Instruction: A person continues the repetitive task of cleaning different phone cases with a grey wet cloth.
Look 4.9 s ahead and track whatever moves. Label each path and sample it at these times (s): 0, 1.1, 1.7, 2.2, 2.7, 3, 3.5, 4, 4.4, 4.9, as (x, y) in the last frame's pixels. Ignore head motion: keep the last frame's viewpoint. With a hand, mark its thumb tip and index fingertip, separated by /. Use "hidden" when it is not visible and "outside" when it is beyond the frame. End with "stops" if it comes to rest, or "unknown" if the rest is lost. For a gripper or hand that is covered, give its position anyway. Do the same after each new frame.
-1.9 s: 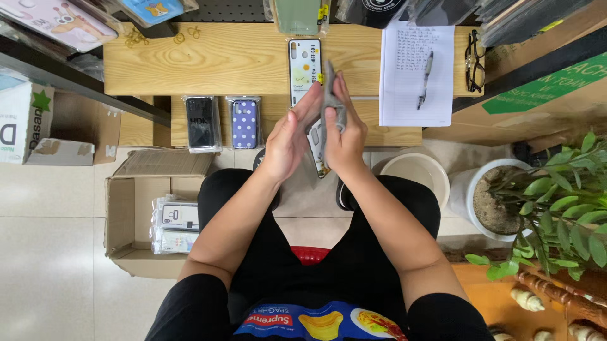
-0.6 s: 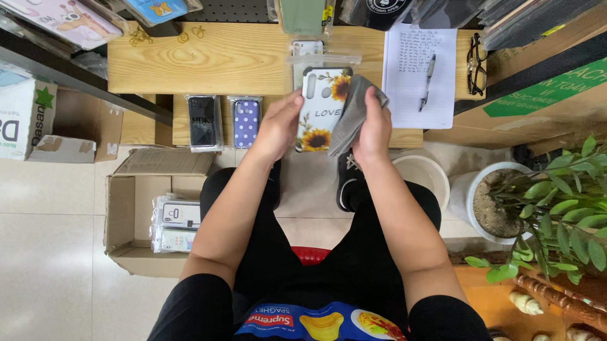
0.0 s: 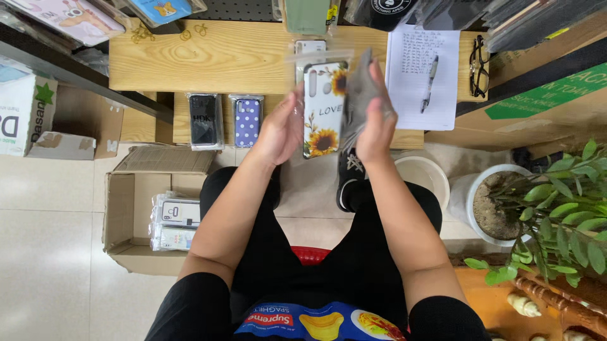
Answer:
sunflower phone case in clear bag: (324, 110) (312, 113) (305, 106) (292, 103) (300, 117) (287, 99) (321, 123) (320, 116) (298, 86) (305, 96)
grey cloth: (358, 102) (352, 117) (335, 115) (330, 102) (337, 114) (341, 104) (331, 80) (331, 97) (305, 123) (359, 103)
left hand: (295, 99)/(318, 81) (284, 90)/(301, 96) (268, 85)/(295, 93) (250, 79)/(283, 79) (269, 89)/(302, 87) (250, 77)/(278, 76) (312, 97)/(331, 84) (297, 105)/(327, 97) (272, 92)/(281, 61) (297, 96)/(297, 63)
right hand: (376, 104)/(371, 72) (361, 103)/(355, 93) (339, 107)/(334, 110) (325, 116)/(330, 114) (350, 97)/(308, 92) (351, 99)/(348, 96) (327, 107)/(322, 92) (306, 128)/(308, 93) (284, 156)/(275, 128) (364, 109)/(361, 98)

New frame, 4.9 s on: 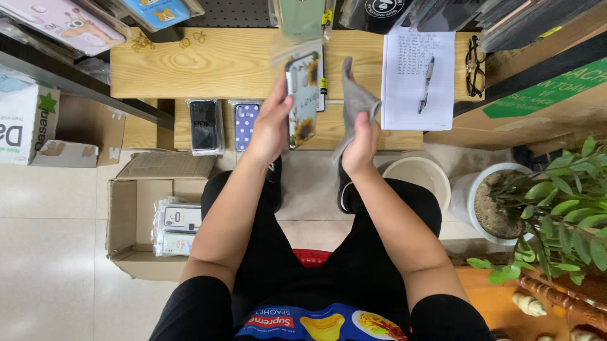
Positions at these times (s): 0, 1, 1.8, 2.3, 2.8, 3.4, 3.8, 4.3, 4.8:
sunflower phone case in clear bag: (303, 99) (325, 126) (326, 130) (310, 123) (312, 130) (321, 142) (317, 155) (316, 160) (317, 151)
grey cloth: (356, 106) (346, 98) (342, 98) (316, 111) (322, 123) (355, 108) (322, 110) (325, 116) (328, 104)
left hand: (294, 100)/(293, 68) (322, 127)/(322, 86) (328, 134)/(327, 88) (321, 124)/(331, 115) (324, 131)/(336, 116) (322, 129)/(334, 101) (321, 136)/(325, 107) (285, 107)/(322, 101) (288, 107)/(318, 90)
right hand: (361, 112)/(358, 101) (345, 116)/(345, 79) (344, 117)/(341, 85) (308, 144)/(294, 119) (303, 155)/(287, 131) (363, 96)/(352, 85) (309, 145)/(293, 116) (303, 156)/(290, 127) (335, 142)/(315, 116)

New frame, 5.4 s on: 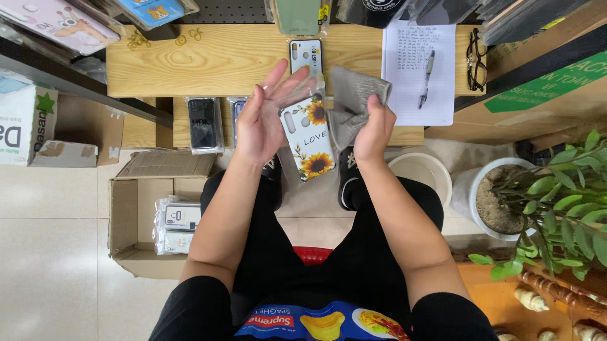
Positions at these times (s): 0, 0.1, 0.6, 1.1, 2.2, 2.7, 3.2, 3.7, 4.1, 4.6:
sunflower phone case in clear bag: (307, 137) (304, 131) (291, 114) (308, 112) (306, 98) (265, 76) (322, 106) (273, 87) (277, 87) (318, 113)
grey cloth: (356, 102) (353, 102) (354, 102) (322, 91) (319, 96) (301, 119) (349, 100) (321, 117) (340, 109) (326, 96)
left hand: (259, 91)/(286, 68) (257, 90)/(278, 61) (237, 82)/(247, 50) (312, 120)/(313, 83) (287, 95)/(314, 85) (224, 73)/(252, 52) (307, 104)/(313, 80) (241, 75)/(256, 58) (249, 75)/(254, 52) (281, 94)/(323, 86)
right hand: (374, 102)/(375, 120) (370, 108)/(356, 99) (377, 101)/(369, 96) (317, 123)/(317, 94) (296, 135)/(288, 106) (297, 155)/(277, 139) (353, 99)/(343, 97) (322, 128)/(314, 104) (352, 119)/(341, 132) (305, 133)/(300, 100)

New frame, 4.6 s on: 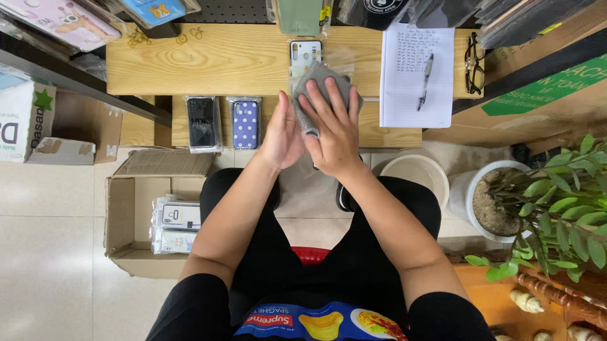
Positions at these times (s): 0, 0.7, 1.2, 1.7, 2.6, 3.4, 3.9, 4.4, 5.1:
sunflower phone case in clear bag: (318, 114) (267, 75) (267, 75) (302, 87) (315, 112) (329, 96) (335, 100) (340, 103) (305, 79)
grey cloth: (325, 97) (293, 130) (338, 115) (317, 102) (326, 93) (315, 114) stops
left hand: (281, 94)/(323, 87) (234, 73)/(237, 46) (254, 79)/(243, 45) (273, 83)/(286, 58) (306, 106)/(305, 76) (267, 86)/(296, 72) (274, 90)/(306, 78) (283, 97)/(313, 89) (236, 76)/(268, 58)
right hand: (304, 133)/(300, 100) (290, 165)/(277, 150) (361, 111)/(348, 115) (305, 133)/(295, 106) (330, 118)/(322, 88) (298, 150)/(284, 126) (302, 154)/(283, 125) (303, 149)/(286, 118) (309, 146)/(292, 126)

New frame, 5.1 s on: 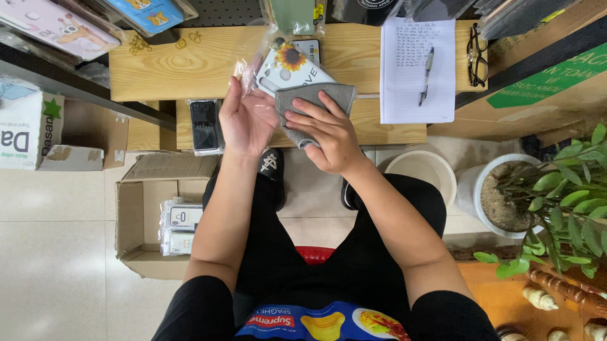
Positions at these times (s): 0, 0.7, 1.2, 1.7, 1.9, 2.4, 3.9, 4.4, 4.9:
sunflower phone case in clear bag: (300, 81) (256, 58) (287, 66) (281, 67) (258, 62) (253, 59) (271, 64) (317, 97) (271, 68)
grey cloth: (311, 111) (330, 117) (349, 102) (302, 115) (308, 106) (338, 102) (339, 103) (345, 100) (343, 105)
left hand: (230, 80)/(262, 61) (186, 78)/(205, 56) (273, 94)/(281, 87) (256, 97)/(269, 102) (238, 87)/(254, 99) (236, 90)/(247, 81) (259, 88)/(269, 75) (308, 109)/(314, 117) (247, 85)/(252, 73)
right hand: (305, 147)/(287, 127) (332, 107)/(333, 105) (366, 93)/(364, 93) (297, 156)/(280, 123) (308, 138)/(295, 113) (350, 101)/(346, 104) (363, 101)/(353, 102) (347, 94)/(330, 92) (355, 93)/(347, 99)

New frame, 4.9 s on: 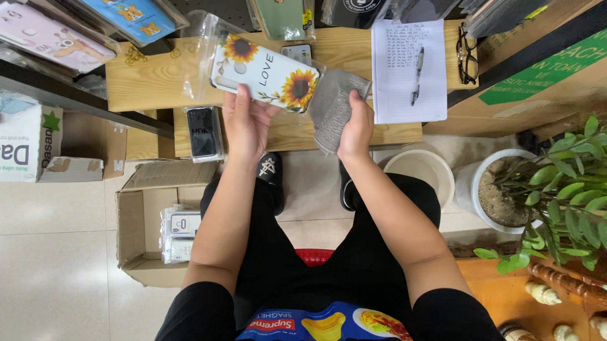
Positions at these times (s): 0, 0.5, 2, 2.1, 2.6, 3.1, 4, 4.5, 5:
sunflower phone case in clear bag: (264, 72) (264, 69) (262, 93) (262, 93) (314, 132) (325, 134) (322, 146) (315, 145) (300, 153)
grey cloth: (336, 106) (320, 122) (288, 128) (288, 132) (325, 96) (364, 88) (333, 98) (341, 87) (313, 101)
left hand: (240, 90)/(245, 78) (245, 93)/(250, 82) (246, 97)/(268, 71) (228, 95)/(270, 67) (299, 117)/(330, 106) (321, 133)/(324, 117) (323, 136)/(327, 114) (315, 136)/(310, 90) (304, 145)/(313, 112)
right hand: (348, 94)/(340, 100) (328, 115)/(319, 120) (268, 160)/(261, 140) (271, 174)/(256, 149) (303, 130)/(302, 97) (383, 86)/(368, 70) (327, 113)/(331, 78) (345, 102)/(337, 79) (297, 143)/(288, 108)

